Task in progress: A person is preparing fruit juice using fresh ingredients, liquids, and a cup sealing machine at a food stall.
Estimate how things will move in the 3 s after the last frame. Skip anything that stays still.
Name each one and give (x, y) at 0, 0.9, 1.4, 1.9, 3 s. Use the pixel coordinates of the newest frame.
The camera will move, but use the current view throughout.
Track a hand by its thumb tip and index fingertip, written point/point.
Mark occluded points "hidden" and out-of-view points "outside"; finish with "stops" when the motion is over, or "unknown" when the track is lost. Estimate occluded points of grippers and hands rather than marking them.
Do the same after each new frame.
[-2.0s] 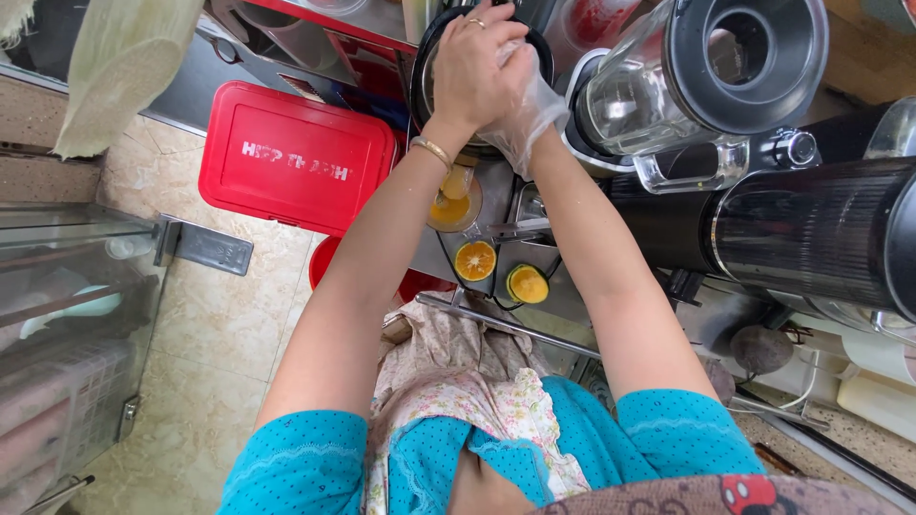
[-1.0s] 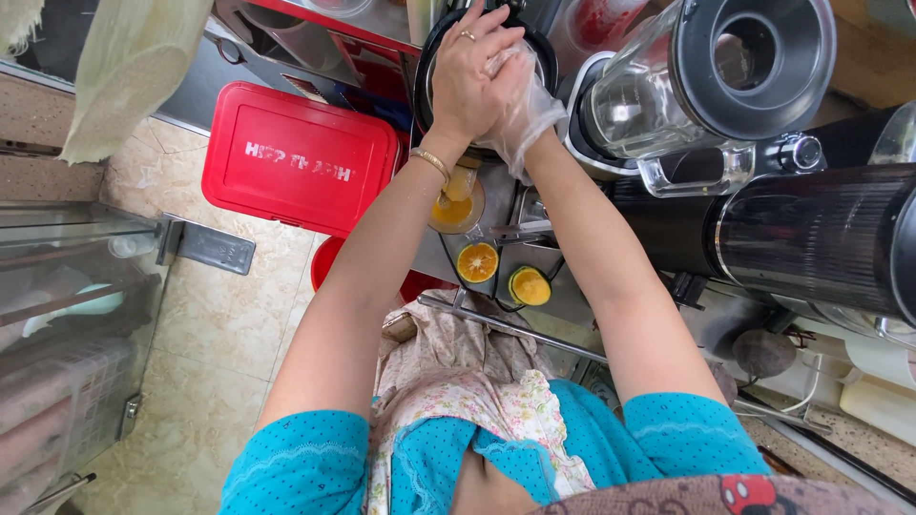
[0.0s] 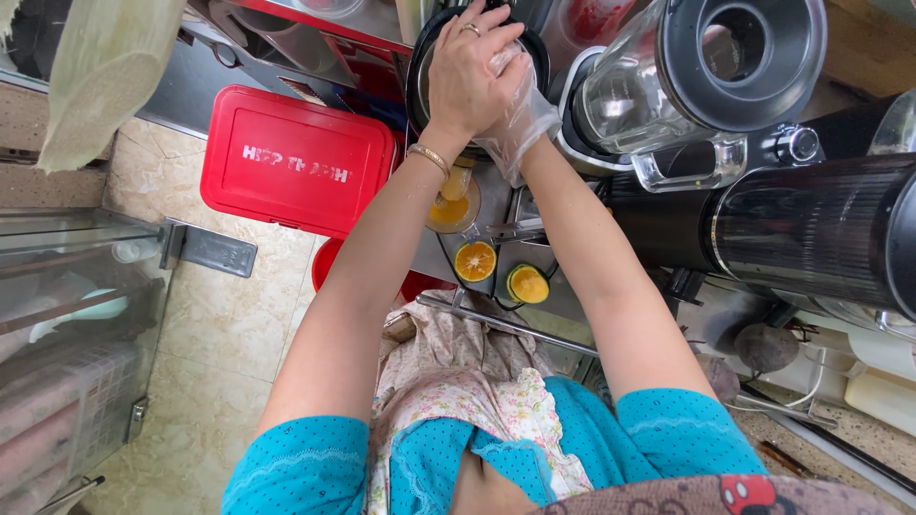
squeezed orange half: hidden (475, 84) (545, 281) (534, 274) (534, 274)
left hand: (520, 57)/(516, 28) (503, 99)/(481, 41) (478, 284)/(486, 252) (490, 273)/(478, 231) outside
right hand: (463, 74)/(468, 31) (462, 101)/(461, 53) (555, 276)/(559, 257) (550, 277)/(563, 262) (475, 23)/outside

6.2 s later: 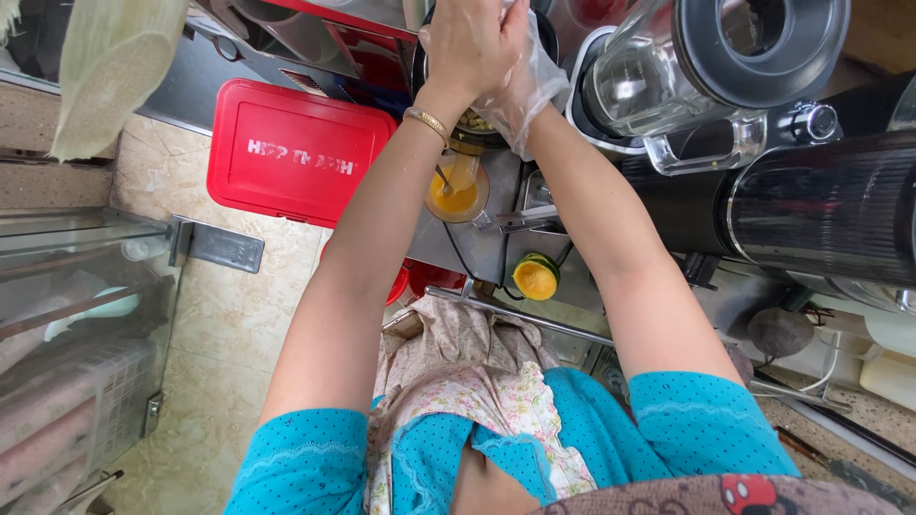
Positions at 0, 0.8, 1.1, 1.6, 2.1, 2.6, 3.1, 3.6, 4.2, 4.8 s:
left hand: (526, 4)/(509, 3) (538, 47)/(542, 20) (524, 48)/(532, 9) (531, 59)/(542, 22) (524, 67)/(542, 30) (526, 67)/(528, 29) (529, 54)/(529, 23) (499, 69)/(507, 43) (528, 44)/(531, 25) (519, 38)/(517, 21)
right hand: (458, 47)/(446, 34) (490, 58)/(473, 32) (462, 75)/(469, 26) (469, 77)/(469, 42) (462, 110)/(472, 72) (443, 101)/(458, 61) (449, 81)/(454, 38) (444, 89)/(447, 41) (480, 43)/(454, 17) (449, 75)/(447, 43)

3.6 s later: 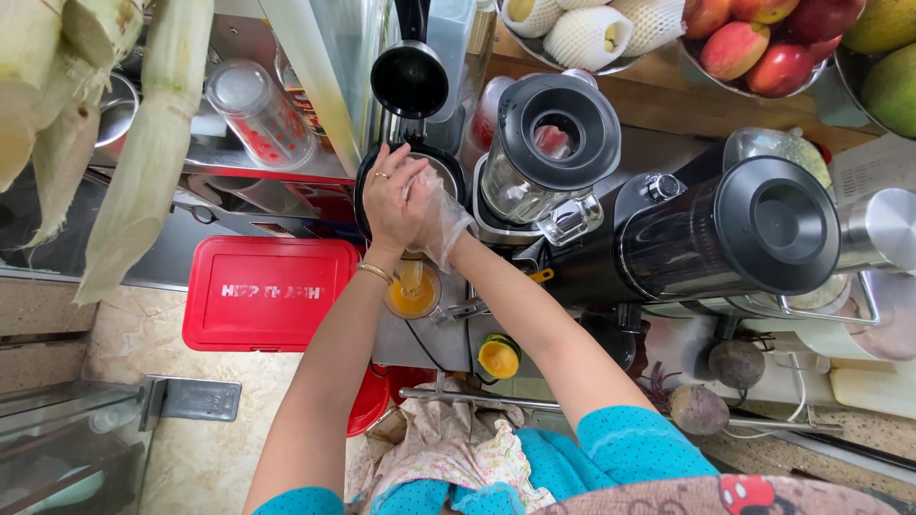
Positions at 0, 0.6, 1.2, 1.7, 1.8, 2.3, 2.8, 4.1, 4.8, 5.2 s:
left hand: (420, 179)/(423, 162) (439, 161)/(439, 149) (432, 159)/(429, 149) (432, 162)/(430, 146) (436, 161)/(434, 147) (438, 161)/(435, 143) (431, 159)/(428, 149) (442, 157)/(441, 146) (432, 164)/(431, 152) (426, 166)/(426, 154)
right hand: (388, 203)/(384, 170) (412, 169)/(390, 155) (393, 194)/(387, 173) (390, 200)/(385, 173) (391, 195)/(388, 166) (401, 185)/(391, 165) (396, 197)/(392, 170) (419, 170)/(404, 155) (394, 195)/(384, 173) (395, 198)/(388, 176)

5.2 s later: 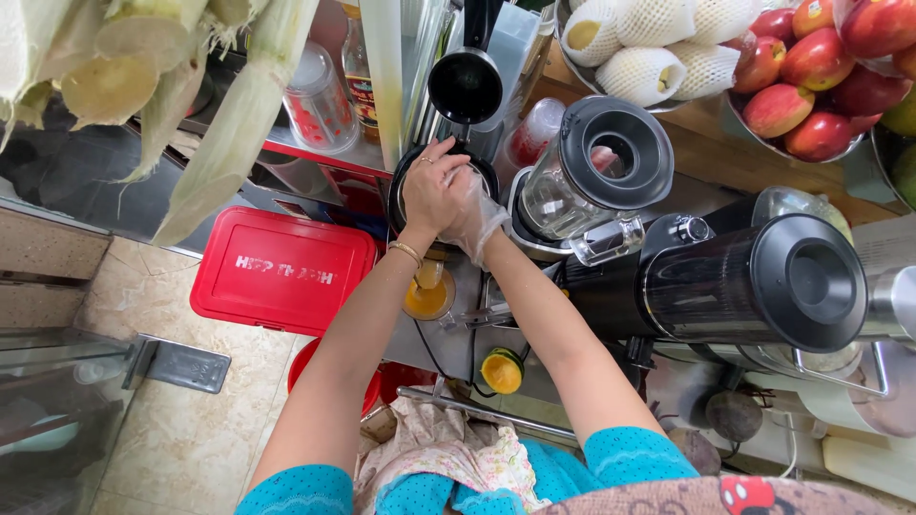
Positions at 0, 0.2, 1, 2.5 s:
left hand: (464, 170)/(466, 159) (466, 169)/(465, 159) (462, 164)/(461, 150) (355, 265)/(340, 244)
right hand: (423, 197)/(420, 174) (428, 186)/(419, 167) (409, 193)/(405, 171) (412, 169)/(421, 173)

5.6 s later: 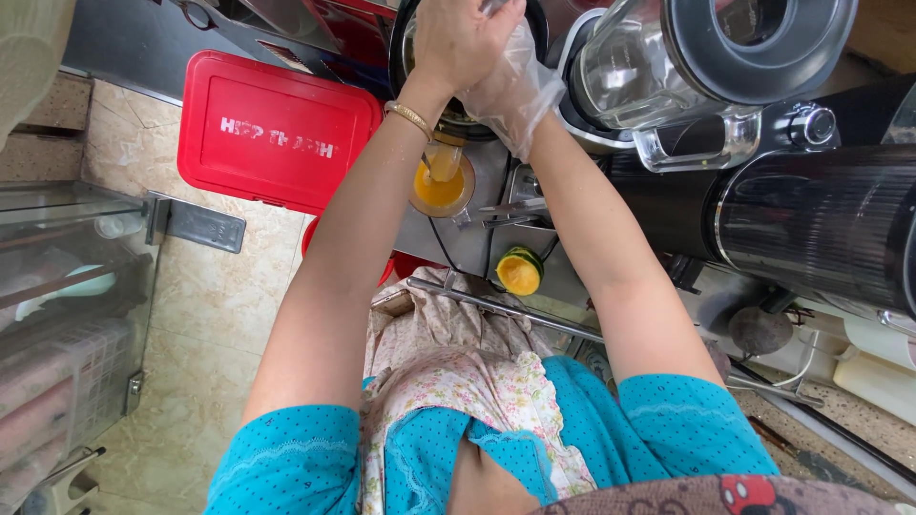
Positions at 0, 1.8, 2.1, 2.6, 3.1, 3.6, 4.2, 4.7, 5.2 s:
squeezed orange half: (518, 275) (518, 275) (518, 275) (445, 262) (384, 255) (384, 255) hidden hidden hidden
hollow green orange peel: (522, 255) (522, 255) (493, 251) (460, 247) hidden hidden hidden hidden hidden
dark red cloth: (569, 296) (569, 296) (569, 296) (569, 296) (569, 296) (569, 296) (575, 314) (518, 338) (423, 245)

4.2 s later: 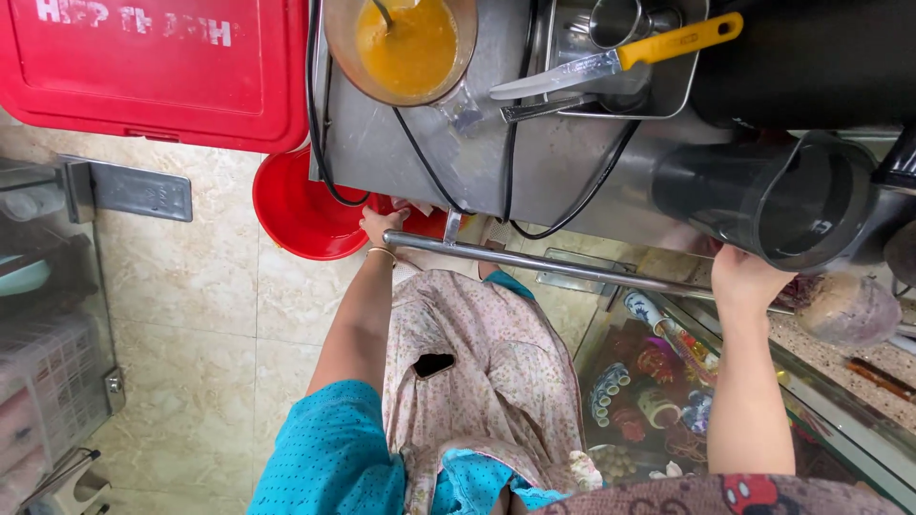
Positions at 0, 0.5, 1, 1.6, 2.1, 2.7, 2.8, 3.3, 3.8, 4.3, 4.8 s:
dark red cloth: (711, 248) (683, 344) (459, 175) (475, 163) (587, 197) stops
dark plastic jug: (773, 197) (773, 197) (773, 197) (806, 254) outside hidden hidden hidden (887, 317) (799, 237) outside
left hand: (403, 208)/(371, 204) (484, 308)/(489, 293) (495, 199)/(477, 132) (456, 219)/(465, 166) (415, 222)/(411, 170) (390, 228)/(383, 179) (392, 229)/(383, 180) (418, 222)/(418, 174) (511, 88)/outside unknown
right hand: (740, 223)/(749, 215) (642, 332)/(661, 299) (653, 238)/(779, 253) (643, 219)/(722, 195) (732, 123)/outside outside outside outside (716, 287)/(801, 270) (685, 233)/(734, 219) unknown

